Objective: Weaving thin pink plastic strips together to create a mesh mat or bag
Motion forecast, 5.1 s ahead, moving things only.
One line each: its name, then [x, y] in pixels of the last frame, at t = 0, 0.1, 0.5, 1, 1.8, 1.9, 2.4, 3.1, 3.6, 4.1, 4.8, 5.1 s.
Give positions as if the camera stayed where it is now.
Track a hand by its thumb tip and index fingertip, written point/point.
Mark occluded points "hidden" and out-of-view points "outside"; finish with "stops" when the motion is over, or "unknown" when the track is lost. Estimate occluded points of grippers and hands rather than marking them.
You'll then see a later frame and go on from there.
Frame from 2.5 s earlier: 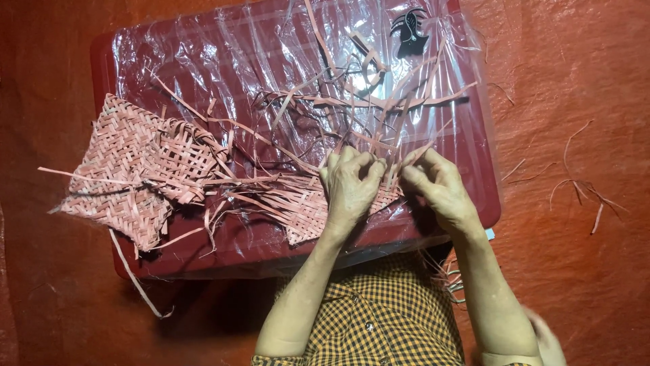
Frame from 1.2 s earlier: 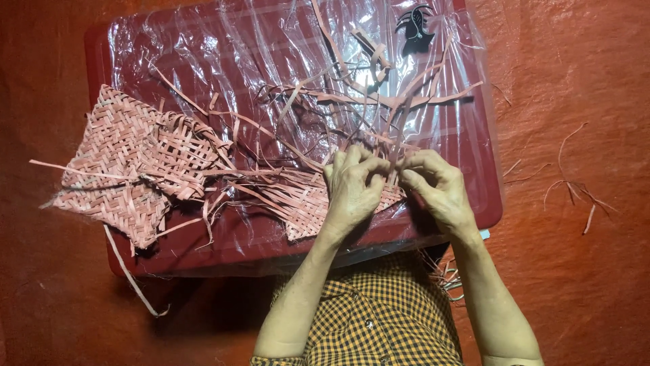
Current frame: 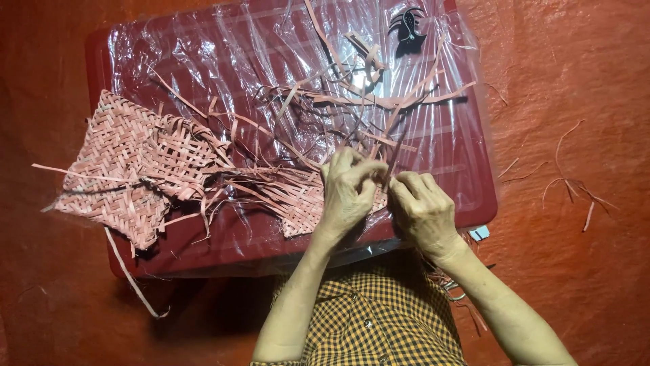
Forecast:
left hand: [366, 179]/[379, 175] [373, 167]/[375, 168] [378, 176]/[374, 177] [375, 176]/[370, 178] [374, 179]/[374, 165] [364, 176]/[369, 148] [339, 164]/[338, 133] [387, 164]/[380, 152] [385, 164]/[386, 157] [346, 211]/[362, 207] [354, 214]/[369, 212] [357, 215]/[369, 216]
right hand: [394, 186]/[392, 186] [392, 185]/[391, 185] [393, 184]/[395, 186] [406, 188]/[394, 181] [399, 188]/[381, 175] [399, 187]/[385, 179] [349, 191]/[369, 179] [377, 179]/[379, 177] [380, 177]/[382, 178] [372, 184]/[374, 182] [377, 188]/[376, 182] [377, 189]/[371, 189]

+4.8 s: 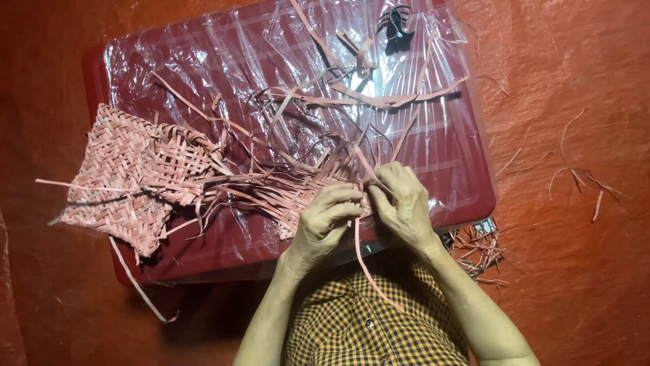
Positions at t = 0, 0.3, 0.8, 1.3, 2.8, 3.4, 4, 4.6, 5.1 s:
left hand: [351, 214]/[365, 212] [354, 216]/[365, 216] [348, 194]/[350, 173] [353, 195]/[351, 176] [351, 200]/[363, 174] [364, 220]/[361, 213] [293, 192]/[302, 175] [337, 155]/[338, 140] [354, 172]/[347, 163]
right hand: [373, 187]/[372, 182] [373, 188]/[367, 188] [366, 189]/[364, 183] [366, 197]/[370, 180] [372, 197]/[372, 182] [361, 180]/[339, 166] [352, 177]/[349, 178] stops

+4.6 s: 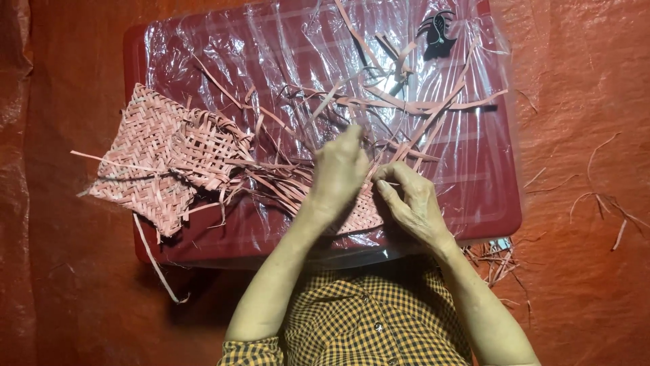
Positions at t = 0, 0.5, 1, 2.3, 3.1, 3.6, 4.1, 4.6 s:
partly woven pink mat with loose strips: [345, 200] [347, 201] [345, 202] [339, 215] [336, 219] [336, 222] [337, 224] [339, 227]
left hand: [362, 156]/[365, 142] [379, 175]/[372, 165] [376, 167]/[374, 167] [359, 184]/[363, 185] [355, 191]/[356, 176] [355, 192]/[353, 185] [347, 200]/[351, 197] [344, 208]/[369, 200]

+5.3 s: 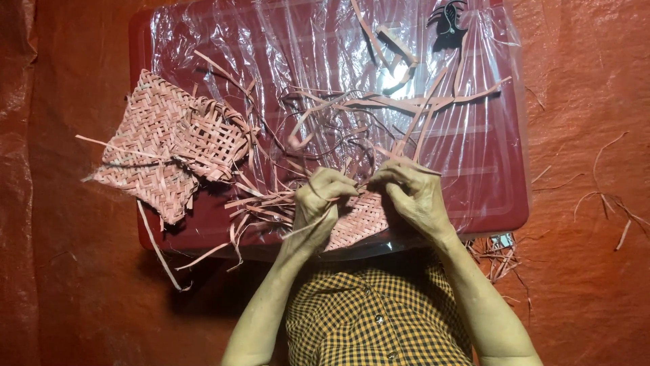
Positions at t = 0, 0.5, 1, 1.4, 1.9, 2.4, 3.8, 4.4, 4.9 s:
left hand: [352, 191]/[354, 199] [339, 201]/[354, 198] [339, 189]/[352, 160] [336, 193]/[362, 175] [344, 203]/[373, 180] [315, 180]/[319, 168] [377, 179]/[380, 168] [379, 178]/[376, 179] [405, 219]/[412, 205]
right hand: [385, 183]/[370, 181] [385, 186]/[369, 181] [409, 178]/[387, 166] [417, 177]/[398, 168] [388, 193]/[395, 182] [387, 196]/[394, 187] [388, 196]/[404, 182] [393, 196]/[409, 180] [393, 194]/[407, 181]

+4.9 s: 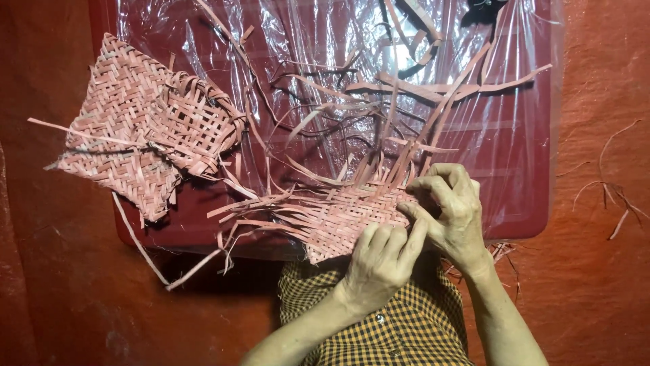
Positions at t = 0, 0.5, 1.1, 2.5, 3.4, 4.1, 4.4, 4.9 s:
left hand: [412, 232]/[422, 219] [413, 227]/[411, 187] [340, 213]/[345, 205] [363, 195]/[373, 190] [373, 195]/[377, 183] [376, 191]/[380, 179] [371, 198]/[390, 186] [375, 202]/[393, 193]
right hand: [400, 203]/[415, 187] [403, 200]/[412, 189] [396, 202]/[407, 193] [394, 206]/[391, 196] [396, 207]/[392, 199] [395, 209]/[390, 201] [411, 210]/[430, 192] [411, 210]/[419, 195]

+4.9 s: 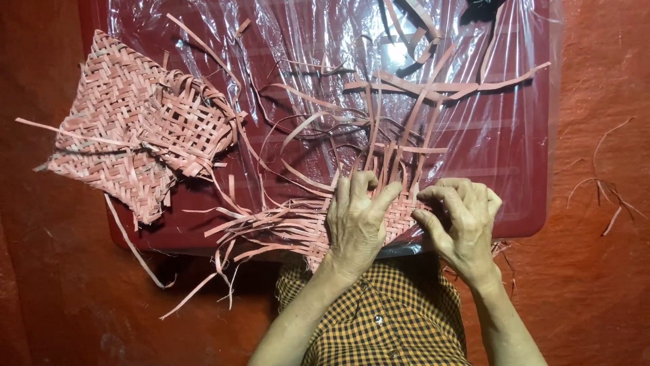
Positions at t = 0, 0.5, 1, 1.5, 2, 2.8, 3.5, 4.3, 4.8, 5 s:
partly woven pink mat with loose strips: [352, 222] [353, 222] [352, 225] [351, 229] [344, 217] [338, 228] [331, 232] stops
left hand: [376, 203]/[393, 194] [377, 206]/[392, 203] [401, 246]/[400, 200] [406, 246]/[392, 203] [404, 240]/[394, 199] [387, 246]/[390, 215] [375, 254]/[386, 222] [391, 257]/[387, 227] stops
right hand: [412, 211]/[420, 197] [413, 210]/[421, 197] [414, 212]/[421, 200] [414, 215]/[426, 202] [412, 213]/[425, 203] [406, 229]/[421, 220] [402, 242]/[417, 234] [438, 249]/[438, 225] [417, 220]/[418, 214] [414, 235]/[420, 228]

